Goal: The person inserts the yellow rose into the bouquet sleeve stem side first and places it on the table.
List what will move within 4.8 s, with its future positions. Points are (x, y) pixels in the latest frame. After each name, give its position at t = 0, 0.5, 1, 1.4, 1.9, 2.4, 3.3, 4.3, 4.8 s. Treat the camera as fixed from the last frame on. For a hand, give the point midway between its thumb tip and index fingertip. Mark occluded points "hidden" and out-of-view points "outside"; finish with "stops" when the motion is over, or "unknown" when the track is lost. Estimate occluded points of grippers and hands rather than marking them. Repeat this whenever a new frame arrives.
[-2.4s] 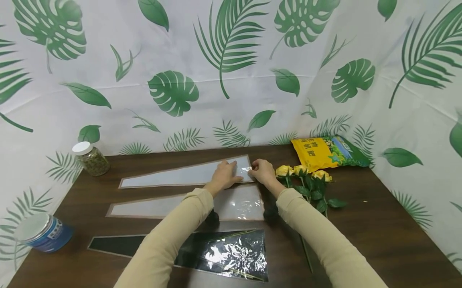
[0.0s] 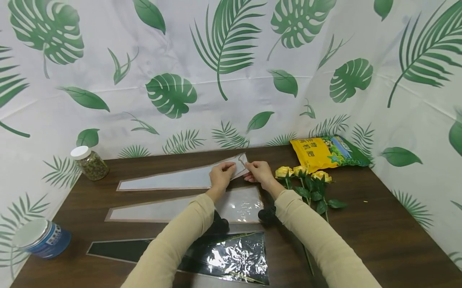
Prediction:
yellow rose: (289, 186) (289, 186) (289, 186) (288, 198) (286, 200) (281, 192) (298, 152) (261, 159) (255, 164)
right hand: (248, 167) (250, 167) (285, 176) (290, 187) (285, 189) (281, 181) (311, 139) (274, 149) (263, 156)

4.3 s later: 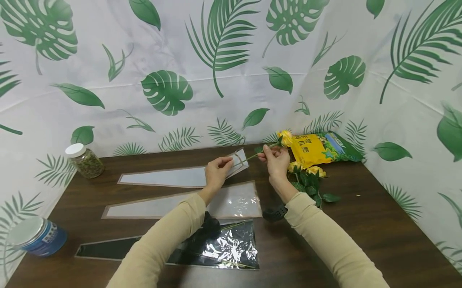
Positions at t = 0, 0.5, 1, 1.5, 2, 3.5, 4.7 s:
yellow rose: (258, 154) (253, 158) (243, 160) (248, 161) (239, 165) (224, 167) (217, 164)
right hand: (270, 145) (259, 153) (252, 156) (269, 149) (261, 153) (253, 158) (246, 158)

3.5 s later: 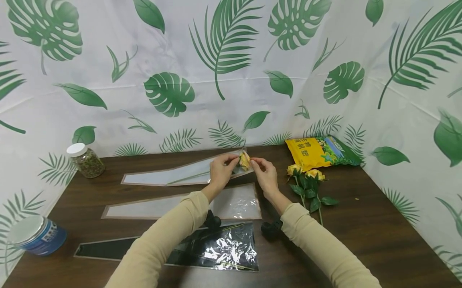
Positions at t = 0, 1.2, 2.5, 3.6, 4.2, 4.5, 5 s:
pale pink bouquet sleeve: (173, 205) (173, 205) (173, 205) (186, 199) (184, 200) (186, 200) (189, 202)
yellow rose: (224, 168) (217, 166) (210, 166) stops
left hand: (241, 158) (228, 158) (225, 170) (242, 192) (241, 189) (243, 187) (245, 185)
right hand: (253, 160) (246, 160) (259, 178) (257, 194) (254, 189) stops

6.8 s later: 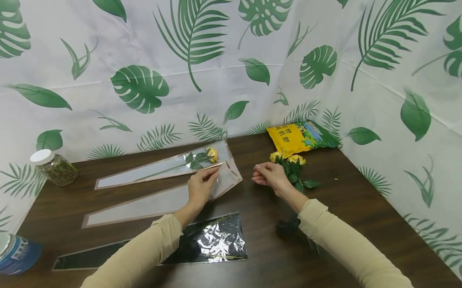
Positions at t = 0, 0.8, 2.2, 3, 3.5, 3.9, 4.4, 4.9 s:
yellow rose: (287, 175) (283, 182) (274, 178) (288, 145) (287, 144) (262, 156) (257, 158) (252, 162)
right hand: (258, 167) (287, 186) (276, 183) (287, 145) (280, 145) (254, 159) (251, 156) (253, 161)

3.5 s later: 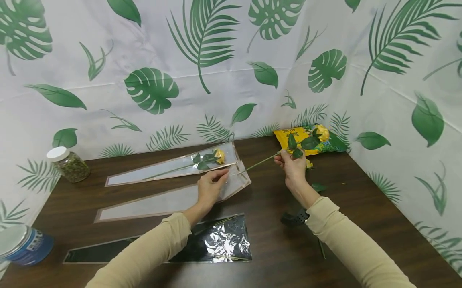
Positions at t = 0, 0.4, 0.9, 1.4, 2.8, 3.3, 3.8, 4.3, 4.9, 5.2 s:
yellow rose: (295, 146) (269, 158) (264, 160) (259, 164) (249, 169) (240, 173) (237, 175) (231, 178) (227, 179) (223, 180)
right hand: (288, 147) (261, 161) (258, 158) (260, 162) (267, 154) (259, 159) (258, 165) (254, 170) stops

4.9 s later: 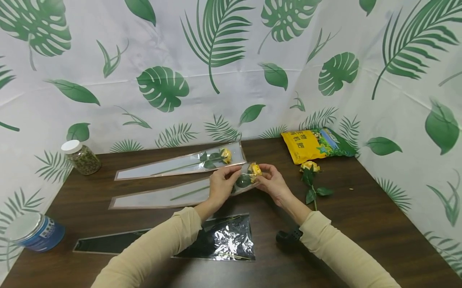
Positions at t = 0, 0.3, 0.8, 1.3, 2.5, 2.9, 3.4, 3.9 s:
black bouquet sleeve: (195, 246) (195, 246) (195, 246) (195, 246) (195, 246) (177, 227) (181, 220) (178, 223)
yellow rose: (233, 179) (230, 180) (221, 185) (217, 187) (212, 183) stops
left hand: (243, 170) (242, 168) (242, 169) (235, 175) (222, 181) (229, 231) (235, 216) (235, 215)
right hand: (260, 171) (260, 169) (248, 179) (248, 179) (263, 192) (260, 217) (257, 218) (252, 218)

